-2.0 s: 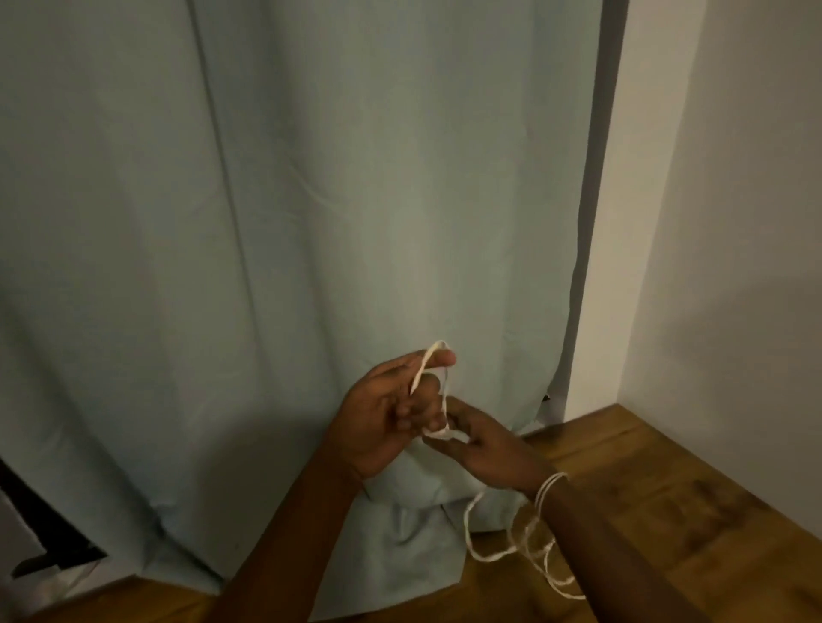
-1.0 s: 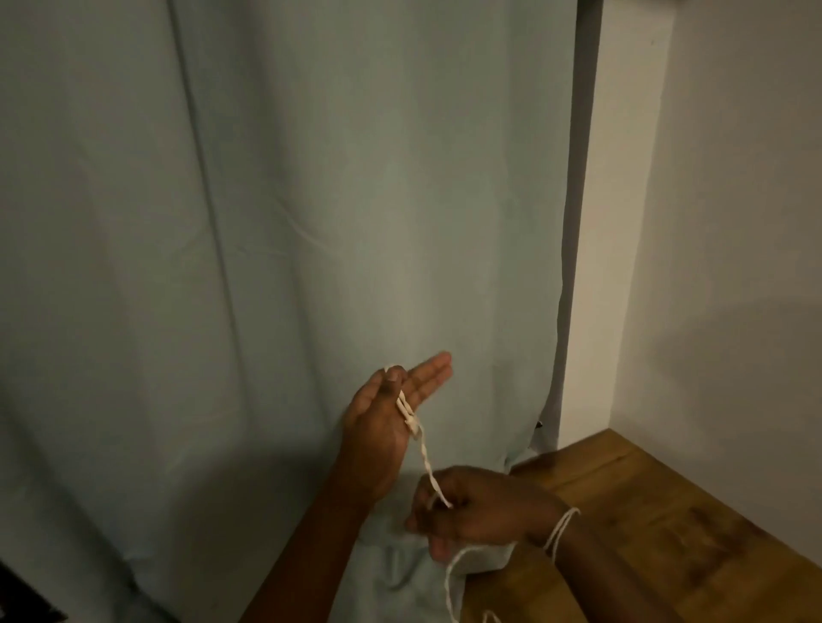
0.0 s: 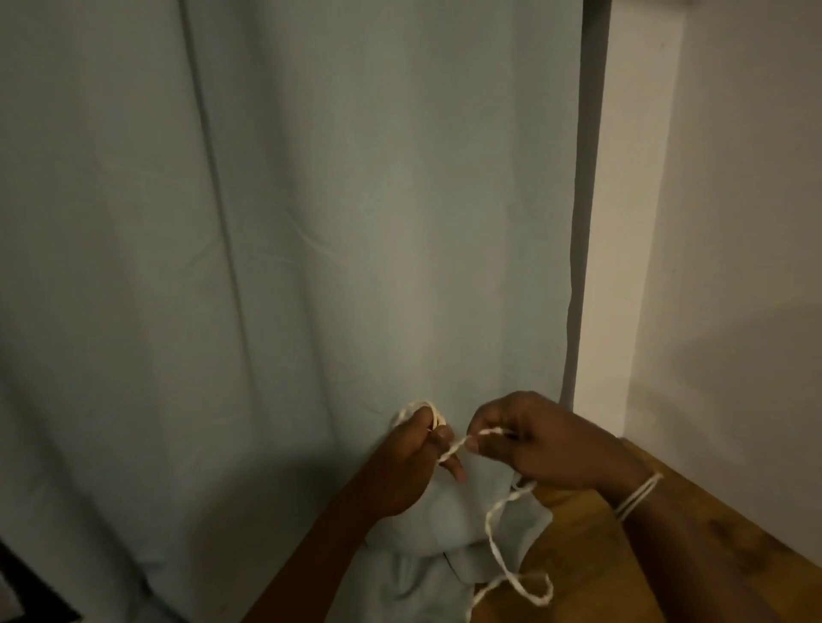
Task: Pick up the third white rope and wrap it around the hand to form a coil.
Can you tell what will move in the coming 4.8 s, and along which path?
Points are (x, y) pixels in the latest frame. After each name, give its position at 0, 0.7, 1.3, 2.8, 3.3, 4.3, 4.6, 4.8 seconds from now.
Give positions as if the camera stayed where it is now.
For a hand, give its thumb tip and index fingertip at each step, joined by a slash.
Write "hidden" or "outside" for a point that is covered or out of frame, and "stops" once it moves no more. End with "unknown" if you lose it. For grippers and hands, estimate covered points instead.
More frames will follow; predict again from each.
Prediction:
white twisted rope: (452, 443) (448, 409) (446, 420) (422, 402) (404, 411) (440, 432) (440, 420) (461, 409)
left hand: (450, 424)/(450, 436) (433, 375)/(457, 399) (440, 406)/(457, 436) (398, 371)/(412, 403) (411, 385)/(431, 380) (455, 432)/(457, 450) (434, 384)/(454, 428) (448, 372)/(470, 414)
right hand: (464, 438)/(463, 450) (453, 418)/(439, 425) (459, 408)/(460, 397) (446, 460)/(414, 433) (411, 506)/(405, 492) (455, 406)/(444, 402) (463, 383)/(434, 393) (476, 381)/(460, 383)

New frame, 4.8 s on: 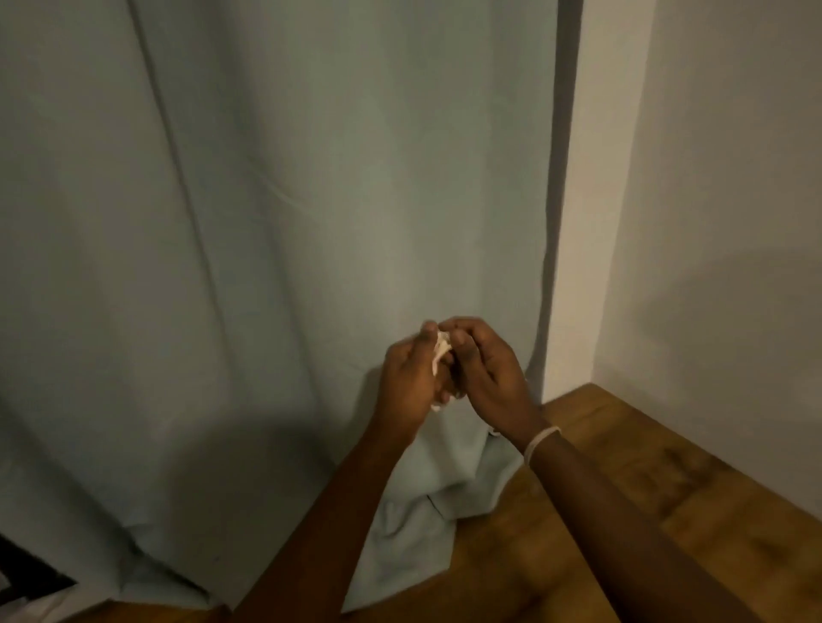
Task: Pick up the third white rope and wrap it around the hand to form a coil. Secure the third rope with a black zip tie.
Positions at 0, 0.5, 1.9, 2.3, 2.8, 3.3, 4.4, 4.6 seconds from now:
white twisted rope: (443, 357) (550, 399) (535, 451) (493, 431) (484, 410) (485, 407) (490, 412) (492, 414)
black zip tie: hidden hidden (589, 487) (530, 441) (484, 419) (475, 403) (498, 398) (503, 400)
left hand: (429, 322)/(453, 361) (532, 364)/(563, 400) (516, 419)/(518, 438) (473, 401)/(477, 421) (454, 383)/(467, 398) (461, 389)/(468, 393) (492, 391)/(492, 380) (495, 389)/(496, 385)
right hand: (458, 328)/(441, 333) (563, 371)/(550, 383) (611, 494)/(602, 493) (545, 451)/(537, 440) (494, 434)/(488, 431) (488, 416)/(506, 427) (509, 399)/(501, 395) (515, 398)/(508, 392)

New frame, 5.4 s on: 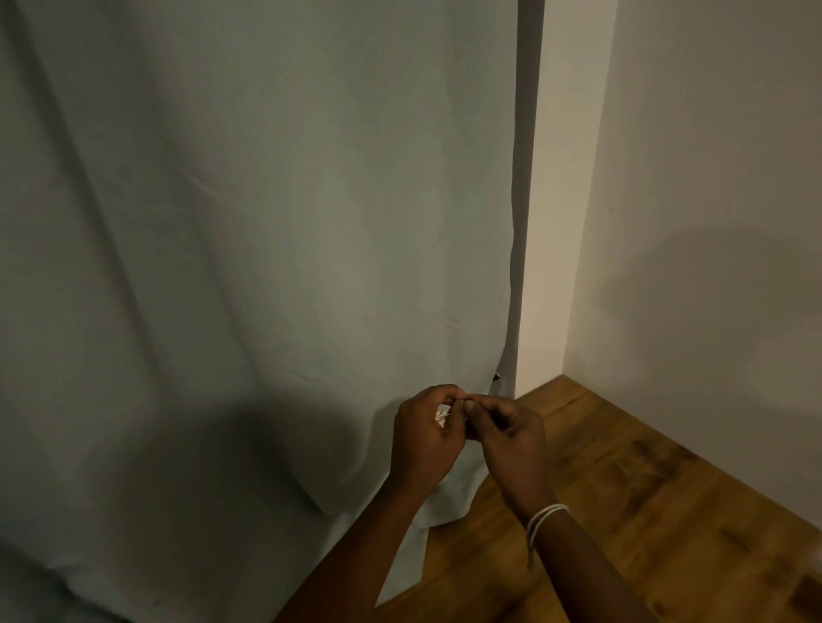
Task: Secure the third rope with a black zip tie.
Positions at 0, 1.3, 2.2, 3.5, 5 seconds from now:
white twisted rope: (444, 417) (464, 441) (459, 430) (443, 443) (734, 569)
black zip tie: (465, 403) (479, 431) (484, 418) (457, 423) hidden
left hand: (461, 400)/(462, 394) (476, 421)/(480, 414) (487, 432)/(484, 428) (448, 419)/(458, 414) outside
right hand: (473, 405)/(462, 398) (486, 420)/(479, 426) (499, 407)/(486, 423) (471, 420)/(462, 419) outside/(776, 610)

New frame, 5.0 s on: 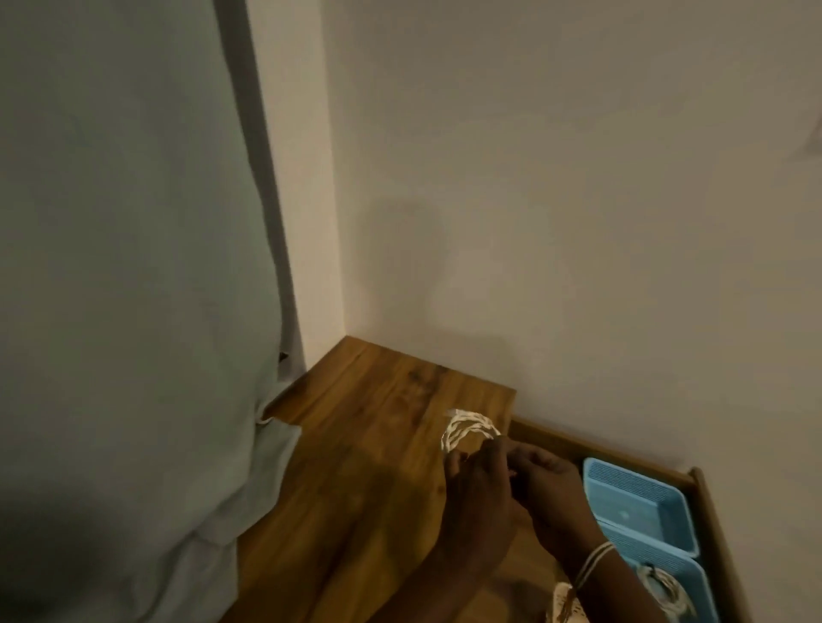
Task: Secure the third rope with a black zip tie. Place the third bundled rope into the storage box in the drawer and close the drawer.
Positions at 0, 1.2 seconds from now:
white twisted rope: (470, 434) (664, 497)
left hand: (512, 487)/(517, 439) (656, 493)/(662, 497)
right hand: (508, 452)/(493, 448) (674, 494)/(665, 490)

